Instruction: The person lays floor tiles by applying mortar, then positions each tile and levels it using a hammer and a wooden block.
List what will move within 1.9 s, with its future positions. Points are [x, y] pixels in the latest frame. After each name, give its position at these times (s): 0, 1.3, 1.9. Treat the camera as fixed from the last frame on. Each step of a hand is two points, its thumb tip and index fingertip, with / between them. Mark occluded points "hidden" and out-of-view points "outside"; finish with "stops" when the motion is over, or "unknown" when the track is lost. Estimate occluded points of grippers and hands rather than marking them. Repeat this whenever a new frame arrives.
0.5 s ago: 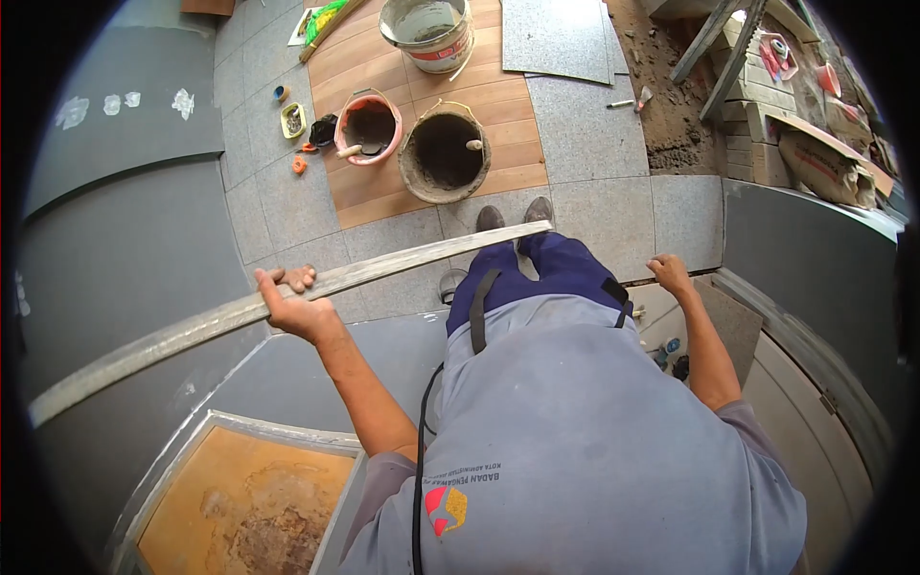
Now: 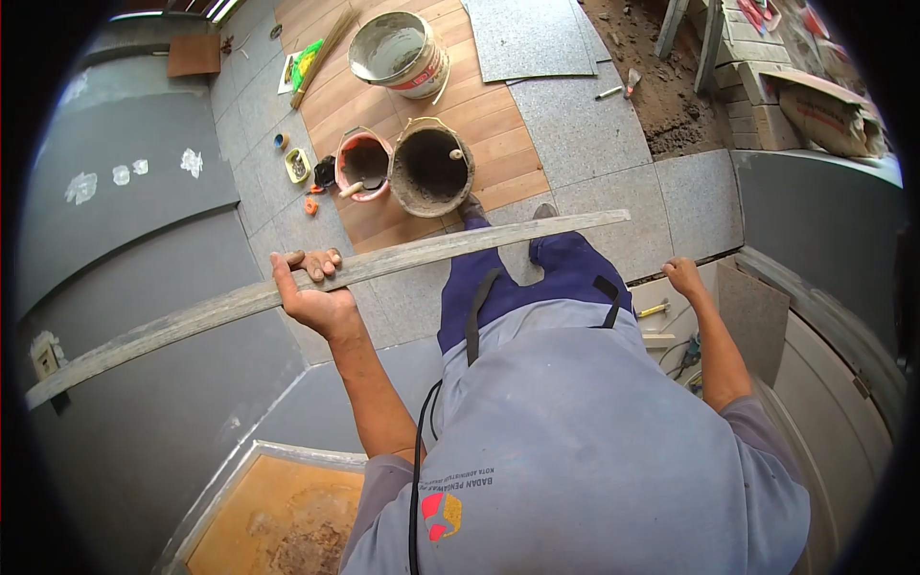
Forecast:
long gray metal straightedge: [309, 282] [604, 269] [637, 399]
left hand: [273, 259]/[296, 264] [689, 254]/[648, 260] [665, 404]/[636, 400]
right hand: [664, 266]/[666, 267] [512, 381]/[509, 379] [561, 397]/[581, 397]

